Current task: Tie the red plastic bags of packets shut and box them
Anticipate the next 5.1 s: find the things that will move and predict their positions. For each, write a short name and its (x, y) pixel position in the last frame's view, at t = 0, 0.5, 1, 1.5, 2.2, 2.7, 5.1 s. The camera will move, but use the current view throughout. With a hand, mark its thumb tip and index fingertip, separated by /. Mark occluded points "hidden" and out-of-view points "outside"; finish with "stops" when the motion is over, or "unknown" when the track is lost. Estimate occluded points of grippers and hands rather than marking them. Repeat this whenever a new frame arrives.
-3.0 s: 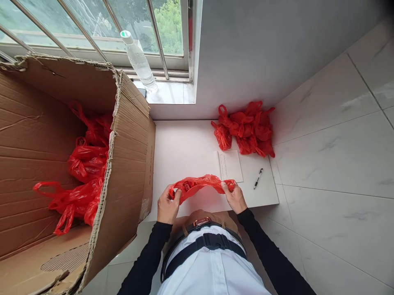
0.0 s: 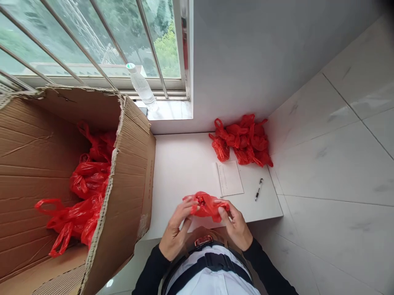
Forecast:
red plastic bag of packets: (206, 206) (201, 218) (179, 226) (184, 222) (186, 229) (193, 227) hidden
red plastic bag of packets: (220, 148) (220, 148) (220, 148) (220, 148) (220, 148) (220, 148) (205, 157)
left hand: (191, 218)/(200, 211) (194, 218)/(201, 224) (198, 217)/(204, 222) (201, 226)/(202, 223) (181, 224)/(180, 223) (188, 220)/(194, 213) (181, 190)/(181, 190)
right hand: (221, 211)/(215, 202) (209, 215)/(205, 212) unknown

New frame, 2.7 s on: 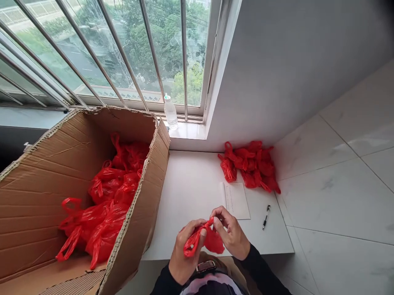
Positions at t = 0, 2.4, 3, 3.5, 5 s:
red plastic bag of packets: (228, 169) (217, 173) (209, 223) (211, 227) (208, 221)
left hand: (204, 231)/(209, 226) (197, 201)/(194, 202) (207, 216)/(207, 216) (207, 222)/(205, 219) (193, 225)/(193, 226)
right hand: (214, 218)/(211, 222) (222, 178)/(221, 174) (218, 219)/(219, 220) (219, 223)/(219, 222) (231, 215)/(231, 216)

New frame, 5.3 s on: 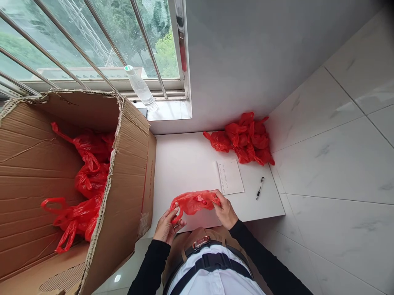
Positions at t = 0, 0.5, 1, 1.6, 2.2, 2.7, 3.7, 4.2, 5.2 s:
red plastic bag of packets: (196, 202) (199, 204) (200, 203) (203, 196) (201, 198) (201, 196) (201, 193) (198, 193) (192, 211)
left hand: (178, 208)/(180, 209) (182, 208)/(184, 209) (175, 206)/(177, 209) (178, 203)/(178, 204) (178, 202)/(178, 202) (176, 199)/(176, 197) (184, 212)/(181, 215) (177, 202)/(177, 192) (196, 214)/(200, 213)

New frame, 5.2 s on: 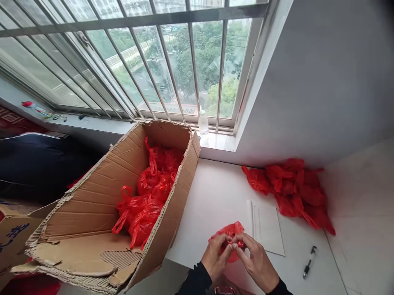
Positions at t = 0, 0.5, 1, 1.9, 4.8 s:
red plastic bag of packets: (230, 240) (221, 242) (231, 266) (234, 263) hidden
left hand: (235, 245)/(236, 247) (237, 259)/(235, 235) (228, 237)/(237, 259) (227, 250)/(226, 257) (218, 251)/(216, 246)
right hand: (235, 244)/(232, 247) (238, 250)/(235, 249) (239, 248)/(237, 251) (238, 246)/(235, 255) unknown

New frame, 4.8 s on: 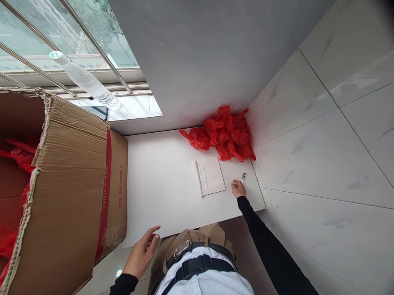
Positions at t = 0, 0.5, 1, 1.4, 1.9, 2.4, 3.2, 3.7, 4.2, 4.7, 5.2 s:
red plastic bag of packets: (225, 151) (225, 151) (226, 150) (213, 185) (180, 220) (166, 219) (175, 217) (177, 210) (178, 208) (175, 210) (174, 213)
left hand: (157, 237)/(159, 230) (158, 245)/(157, 244) (165, 235)/(166, 233) (186, 217)/(183, 202) (174, 220)/(174, 220) (164, 230)/(165, 222) (164, 219)/(163, 214) (161, 217)/(158, 215) (152, 222)/(153, 216) (146, 225)/(148, 220) (142, 228)/(141, 234)

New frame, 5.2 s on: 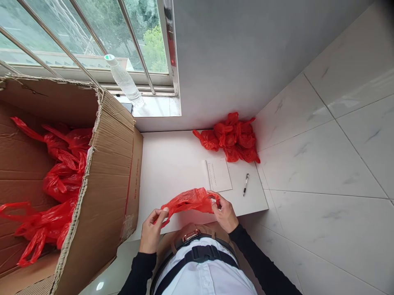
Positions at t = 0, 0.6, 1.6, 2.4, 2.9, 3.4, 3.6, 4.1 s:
red plastic bag of packets: (191, 201) (189, 204) (186, 202) (181, 208) (181, 233) (171, 213) (171, 222) (178, 244)
left hand: (167, 210)/(164, 217) (164, 211)/(165, 216) (163, 205)/(166, 201) (191, 223)/(189, 202) (185, 222)/(188, 227) (183, 227)/(187, 226) (186, 242)/(191, 234) (177, 234)/(176, 238)
right hand: (215, 203)/(208, 192) (212, 203)/(207, 188) (212, 196)/(209, 185) (199, 215)/(192, 216) (191, 221)/(188, 216) (191, 226)/(191, 224) (189, 220)/(182, 209) (181, 232)/(173, 230)

